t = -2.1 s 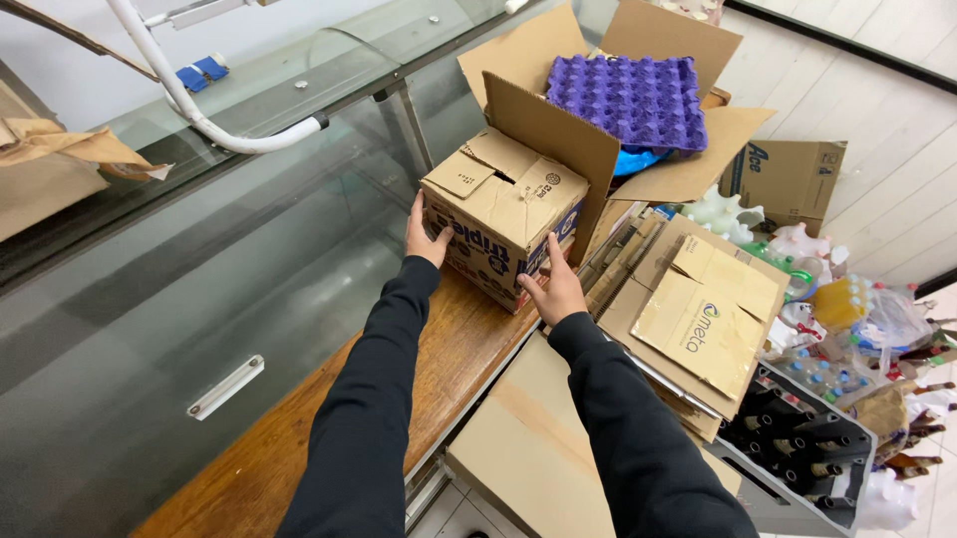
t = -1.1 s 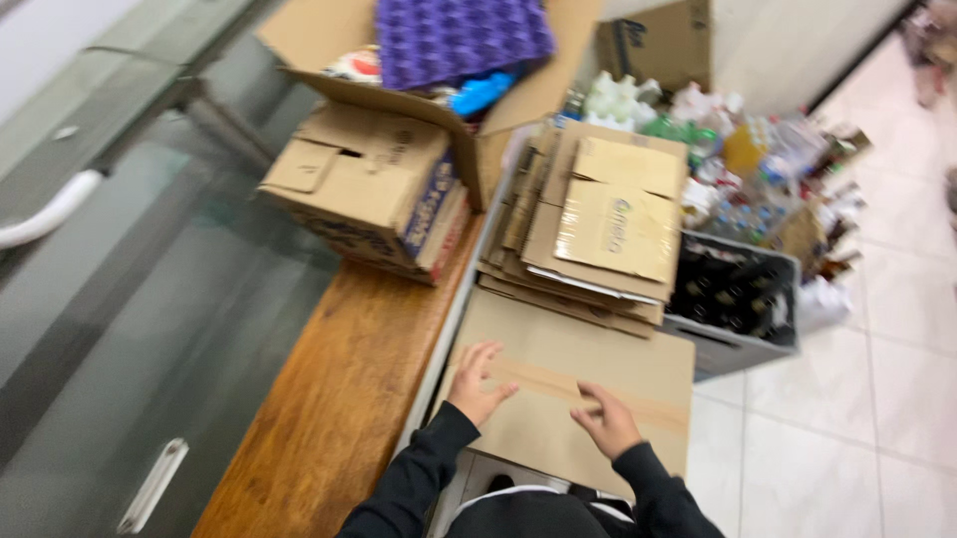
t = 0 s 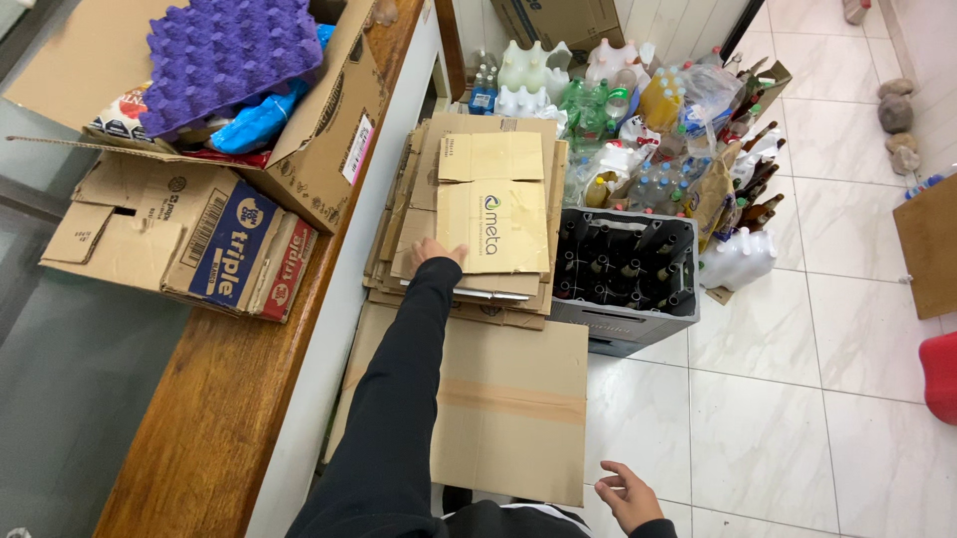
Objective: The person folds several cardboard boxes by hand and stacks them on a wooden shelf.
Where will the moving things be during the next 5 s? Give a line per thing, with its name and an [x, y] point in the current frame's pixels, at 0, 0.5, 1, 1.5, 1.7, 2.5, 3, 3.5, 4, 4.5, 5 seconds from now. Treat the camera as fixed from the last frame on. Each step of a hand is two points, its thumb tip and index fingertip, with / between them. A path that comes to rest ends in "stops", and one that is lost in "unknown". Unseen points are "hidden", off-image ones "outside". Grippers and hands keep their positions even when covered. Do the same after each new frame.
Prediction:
small yellowish meta cardboard box: [492, 205] [500, 203] [478, 270] [490, 416] [499, 421] [510, 414] [488, 422] stops
left hand: [463, 248]/[429, 244] [474, 247]/[437, 242] [408, 303]/[408, 301] [431, 461]/[427, 458] [438, 473]/[435, 465] [445, 425]/[460, 367] [452, 404]/[473, 365] [457, 384]/[480, 345] [449, 385]/[471, 342] [490, 409]/[487, 363] [484, 405]/[481, 349]
right hand: [597, 484]/[599, 467] [582, 502]/[589, 477] [575, 456]/[580, 432] [478, 462]/[471, 419] [469, 480]/[471, 450] [540, 447]/[551, 416] [495, 514]/[501, 472] [510, 488]/[511, 483] [492, 497]/[520, 493] [494, 444]/[513, 421] [489, 392]/[522, 372]

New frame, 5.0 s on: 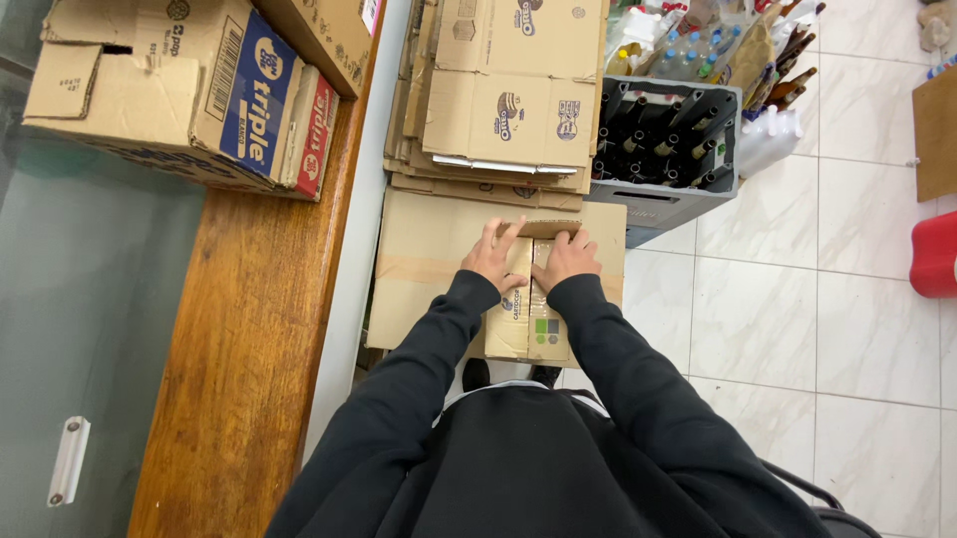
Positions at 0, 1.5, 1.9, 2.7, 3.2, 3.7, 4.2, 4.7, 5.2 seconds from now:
small yellowish meta cardboard box: [532, 294] [535, 296] [536, 296] [532, 272] [534, 289] [546, 294] [544, 285] [540, 291] [539, 297]
left hand: [526, 280]/[524, 223] [510, 287]/[521, 272] [503, 288]/[510, 258] [482, 278]/[479, 262] [495, 318]/[490, 272] [511, 327]/[507, 275] [535, 334]/[530, 282] [539, 209]/[488, 238] [543, 257]/[509, 227]
right hand: [528, 270]/[562, 248] [532, 263]/[564, 229] [539, 259]/[586, 237] [536, 342]/[568, 272] [540, 332]/[547, 322] [526, 292]/[556, 264] [546, 272]/[565, 239] [538, 273]/[570, 262] [562, 279]/[583, 268]

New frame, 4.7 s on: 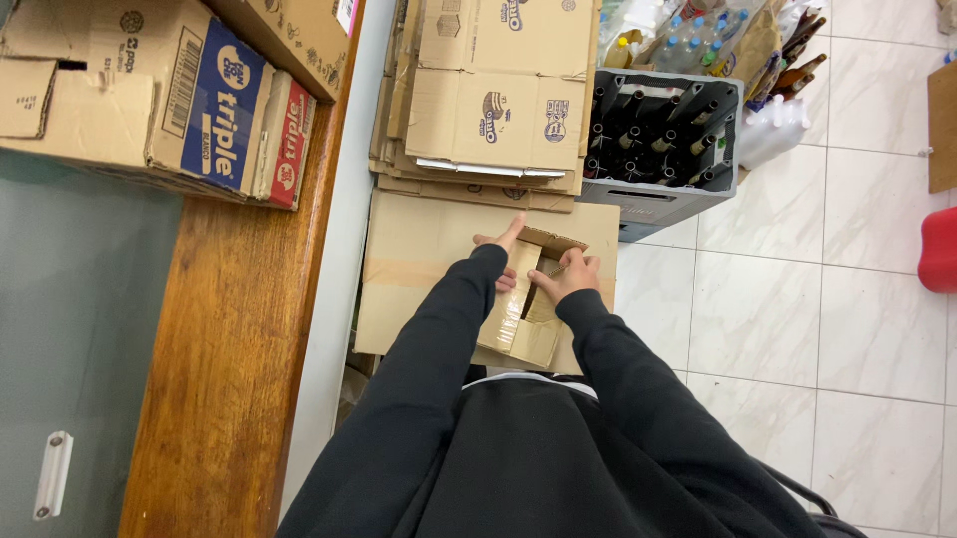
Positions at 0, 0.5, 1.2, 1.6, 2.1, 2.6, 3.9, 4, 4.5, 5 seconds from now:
small yellowish meta cardboard box: [531, 296] [530, 301] [528, 303] [526, 306] [497, 302] [412, 263] [27, 18] [33, 22] [7, 35] [7, 35]
left hand: [528, 212]/[479, 240] [533, 261]/[501, 229] [523, 285]/[509, 242] [505, 348]/[465, 289] [447, 300]/[435, 295] [359, 312]/[327, 268] [24, 83]/outside [36, 97]/outside [326, 246]/[309, 231] [513, 212]/[512, 210]
right hand: [529, 277]/[562, 265] [554, 283]/[576, 271] [546, 280]/[567, 258] [548, 284]/[571, 256] [546, 311]/[558, 304] [478, 272]/[472, 230] [173, 91]/[201, 30] [200, 101]/[215, 38] [448, 237]/[446, 208] [519, 356]/[514, 357]

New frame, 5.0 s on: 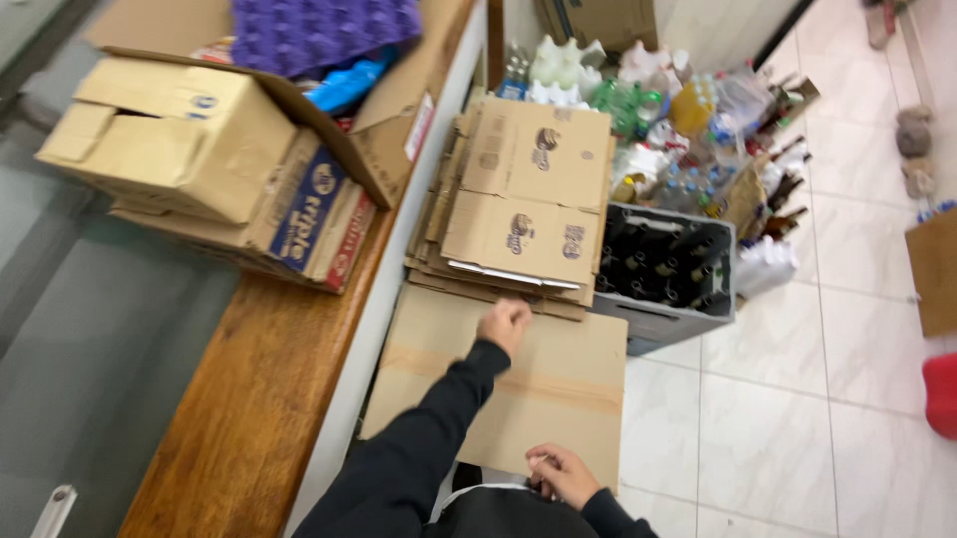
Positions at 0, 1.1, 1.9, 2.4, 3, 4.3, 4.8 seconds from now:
brown Oreo cardboard box: [531, 191] [537, 215] [532, 359] [516, 384] [532, 393] [546, 393] [538, 390]
left hand: [532, 318]/[531, 316] [520, 287]/[514, 279] [424, 389]/[421, 389] [409, 388]/[409, 351] [453, 456]/[468, 404] [503, 445]/[500, 383] [530, 464]/[528, 406]
right hand: [528, 462]/[523, 462] [589, 427]/[584, 430] [629, 373]/[671, 323] [599, 408]/[633, 374] [600, 415]/[604, 386] [547, 437]/[556, 411] [547, 340]/[578, 331]

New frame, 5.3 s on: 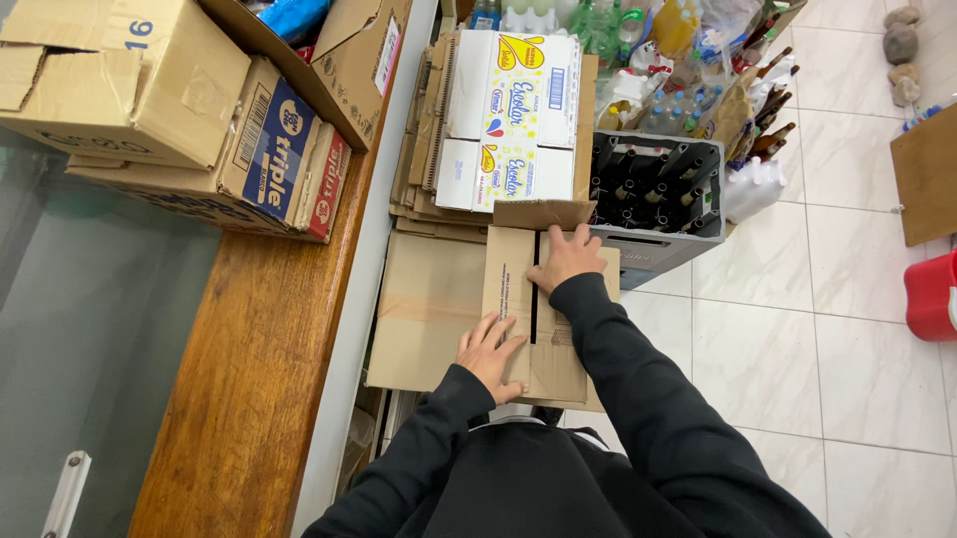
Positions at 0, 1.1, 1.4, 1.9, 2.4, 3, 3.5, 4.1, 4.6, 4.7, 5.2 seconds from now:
brown Oreo cardboard box: [535, 306] [537, 305] [535, 311] [533, 312] [523, 308] [543, 322] [519, 320] [519, 320] [527, 326] stops
left hand: [521, 386]/[523, 338] [520, 192]/[504, 196] [516, 237]/[509, 225] [530, 275]/[548, 269] [474, 260]/[472, 259] [459, 312]/[474, 305] [466, 331]/[455, 301] [475, 361]/[459, 301] [480, 359]/[471, 302] [483, 358]/[475, 301] [523, 378]/[518, 339]
right hand: [534, 269]/[561, 234] [555, 250]/[566, 230] [561, 248]/[578, 230] [557, 246]/[575, 221] [578, 235]/[603, 225] [667, 323]/[612, 311] [564, 451]/[574, 335] [543, 407]/[553, 359] [545, 422]/[554, 408] [535, 410]/[547, 399] [536, 337]/[546, 322]

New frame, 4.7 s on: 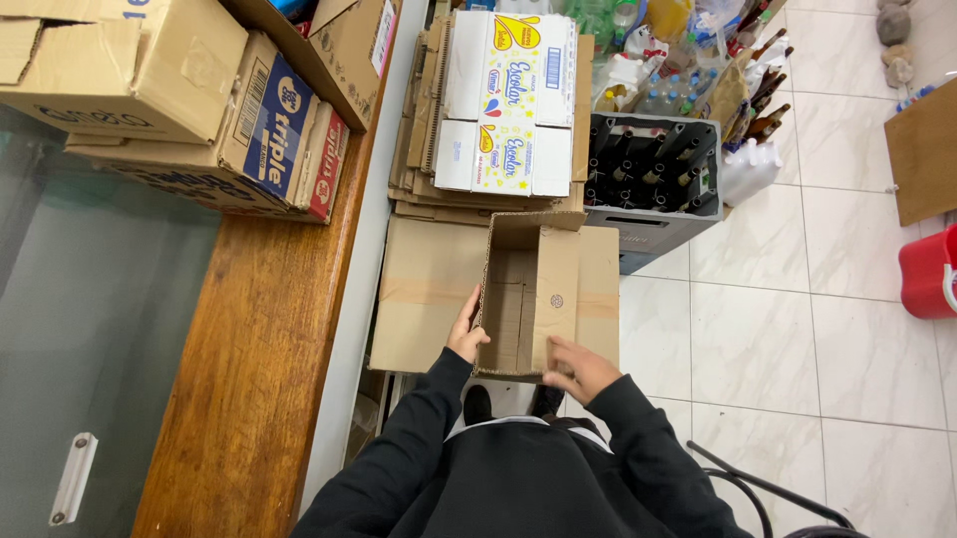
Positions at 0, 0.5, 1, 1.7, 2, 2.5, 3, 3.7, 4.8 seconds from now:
brown Oreo cardboard box: [531, 299] [529, 301] [530, 301] [527, 303] [528, 309] [538, 312] [508, 314] [517, 316] [238, 270]
left hand: [485, 335]/[476, 280] [526, 354]/[520, 315] [528, 359]/[522, 323] [514, 215]/[509, 226] [509, 253]/[503, 237] [530, 321]/[503, 266] [455, 317]/[417, 299] [434, 338]/[419, 299] [189, 317]/[119, 308]
right hand: [538, 384]/[550, 374] [537, 314]/[547, 300] [539, 260]/[556, 233] [557, 263]/[562, 240] [574, 261]/[574, 239] [544, 266]/[554, 243] [558, 302]/[586, 293] [600, 321]/[580, 303] [299, 328]/[334, 275]

